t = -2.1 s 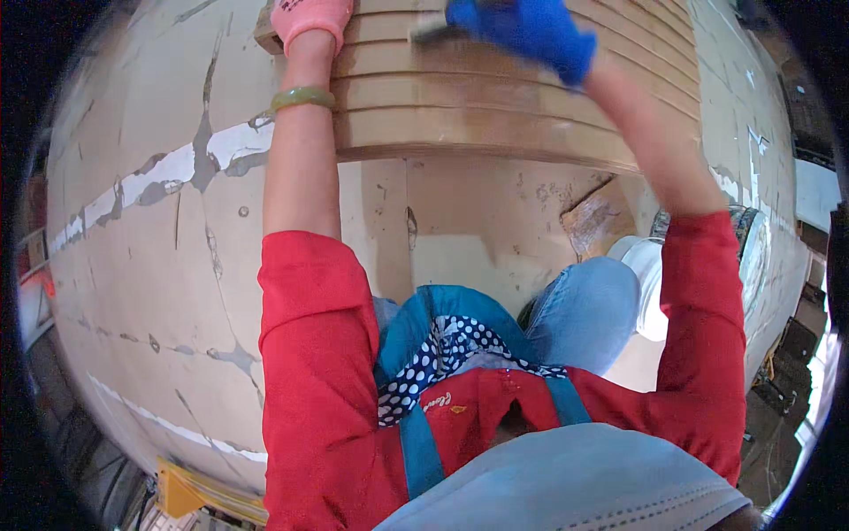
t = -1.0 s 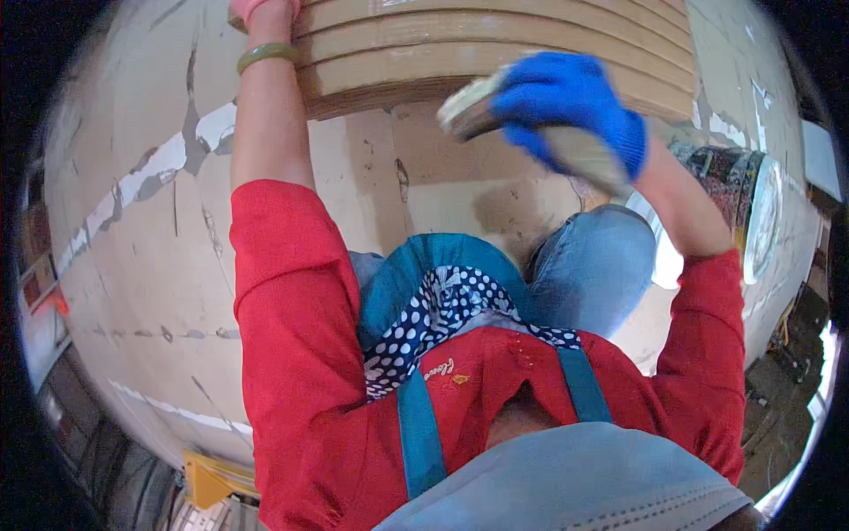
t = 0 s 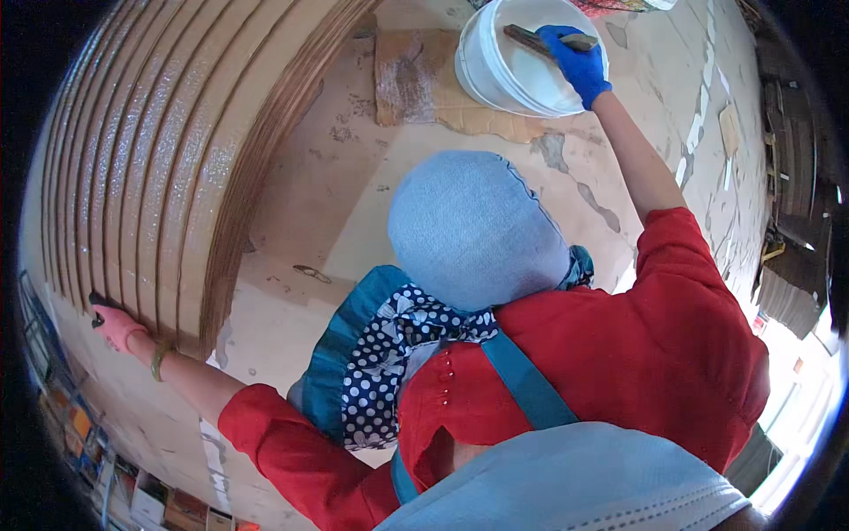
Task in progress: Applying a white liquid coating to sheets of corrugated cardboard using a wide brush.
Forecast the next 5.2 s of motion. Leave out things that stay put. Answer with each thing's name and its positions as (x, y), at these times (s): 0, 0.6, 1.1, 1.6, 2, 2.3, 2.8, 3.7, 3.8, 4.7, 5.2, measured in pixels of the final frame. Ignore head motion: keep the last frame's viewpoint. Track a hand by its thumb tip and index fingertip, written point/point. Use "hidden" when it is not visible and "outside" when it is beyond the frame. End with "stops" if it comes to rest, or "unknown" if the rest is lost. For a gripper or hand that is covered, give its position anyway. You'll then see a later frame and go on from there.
wide wooden-handled brush: (547, 42) (612, 39) (594, 46) (545, 33) (206, 91) (237, 115) (279, 79) (161, 127) (190, 169) hidden hidden
left hand: (96, 299)/(103, 318) (97, 298)/(102, 314) (101, 308)/(101, 320) (92, 296)/(96, 320) (91, 288)/(94, 314) (93, 302)/(99, 327) (95, 306)/(100, 330) (94, 296)/(96, 321) (96, 299)/(98, 324) (93, 281)/(94, 310) (95, 284)/(100, 311)
right hand: (546, 38)/(544, 35) (645, 52)/(632, 37) (601, 47)/(597, 37) (549, 57)/(542, 37) (202, 43)/(212, 41) (189, 85)/(201, 79) (242, 68)/(256, 63) (141, 115)/(152, 106) (159, 156)/(166, 147) unknown

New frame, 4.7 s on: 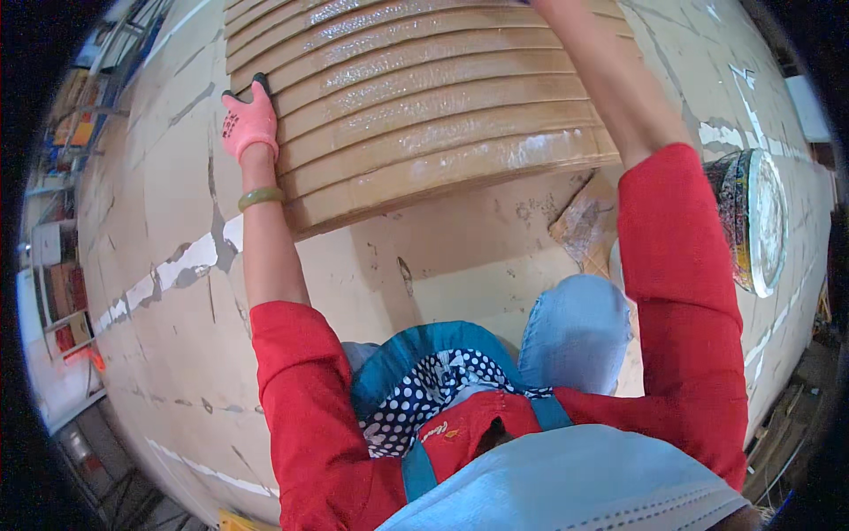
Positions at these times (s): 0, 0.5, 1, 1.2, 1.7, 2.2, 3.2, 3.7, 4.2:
wide wooden-handled brush: hidden hidden (387, 208) (377, 199) (355, 180) (402, 148) (479, 103) hidden hidden
left hand: (257, 81)/(222, 98) (256, 85)/(224, 106) (255, 88)/(224, 108) (257, 77)/(225, 93) (251, 79)/(219, 96) (258, 78)/(228, 93) (476, 92)/(451, 61) outside outside
right hand: outside outside (371, 209)/(376, 187) (328, 85)/(350, 84) (347, 188)/(352, 173) (295, 46)/(306, 31) (611, 57)/(608, 38) (604, 38)/(598, 54) (604, 44)/(601, 61)

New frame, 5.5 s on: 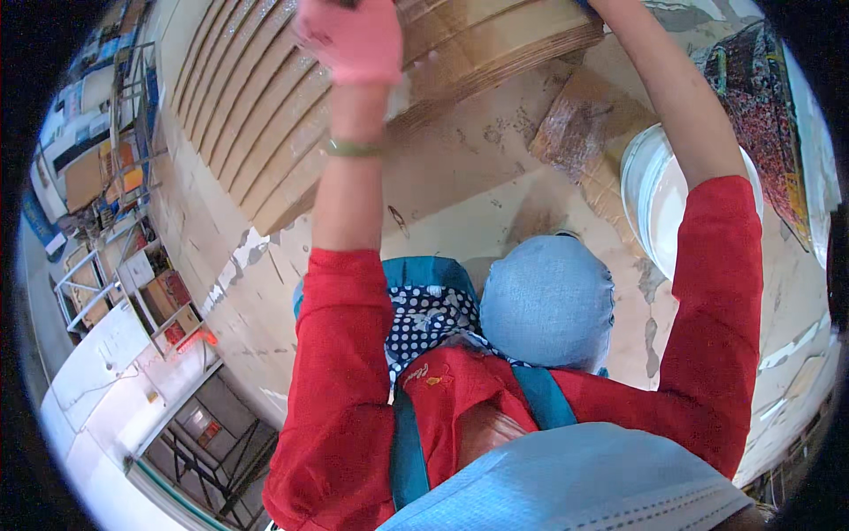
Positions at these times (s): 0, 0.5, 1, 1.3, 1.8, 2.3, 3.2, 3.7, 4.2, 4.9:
wide wooden-handled brush: (342, 11) (235, 66) (340, 81) (348, 91) (306, 137) (313, 134) (430, 123) outside (390, 15) (567, 178)
left hand: outside/(325, 1) (233, 61)/(203, 48) (332, 90)/(323, 56) (365, 78)/(350, 58) (281, 140)/(281, 139) (276, 122)/(289, 138) (440, 94)/(419, 91) outside outside (530, 196)/(531, 140)
right hand: outside outside outside outside outside outside outside outside outside (580, 159)/(580, 133)

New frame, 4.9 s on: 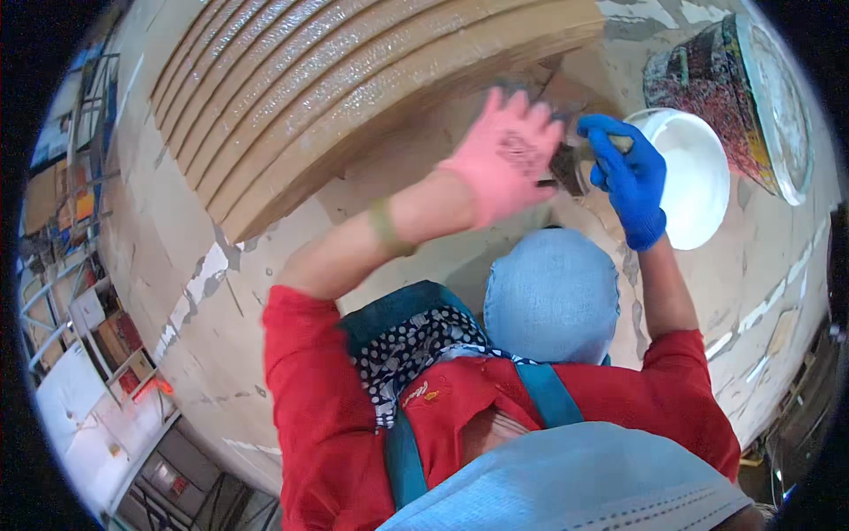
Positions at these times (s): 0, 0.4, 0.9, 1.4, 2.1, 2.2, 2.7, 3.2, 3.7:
wide wooden-handled brush: (584, 157) (559, 140) stops
fanned stack of corrugated cardboard sheets: (318, 46) (318, 46) (318, 46) (286, 56) (299, 71) (307, 76) (345, 86) (291, 71) (298, 65)
left hand: (543, 180)/(542, 127) (206, 188)/(180, 190) (226, 207)/(240, 221) (188, 227)/(194, 210) (212, 208)/(212, 215) (212, 201)/(212, 209) (226, 210)/(224, 221) (199, 219)/(200, 215) (201, 208)/(206, 212)
right hand: (592, 140)/(589, 119) (603, 133)/(602, 122) (621, 39)/(625, 13) outside outside outside (605, 1)/outside outside outside

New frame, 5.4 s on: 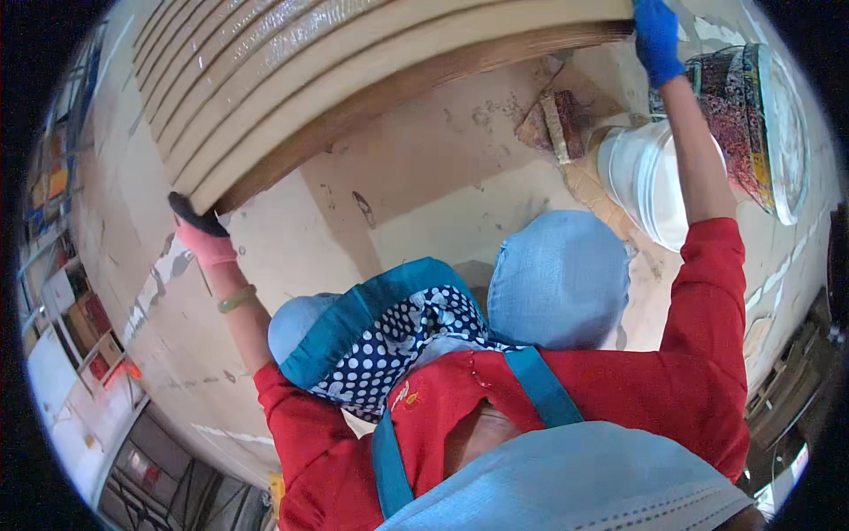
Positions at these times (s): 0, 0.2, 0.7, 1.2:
fanned stack of corrugated cardboard sheets: (299, 27) (311, 20) (307, 24) (321, 24)
left hand: (179, 200)/(171, 193) (186, 175)/(189, 175) (194, 188)/(187, 195) (206, 181)/(210, 196)
right hand: outside outside outside (639, 1)/outside

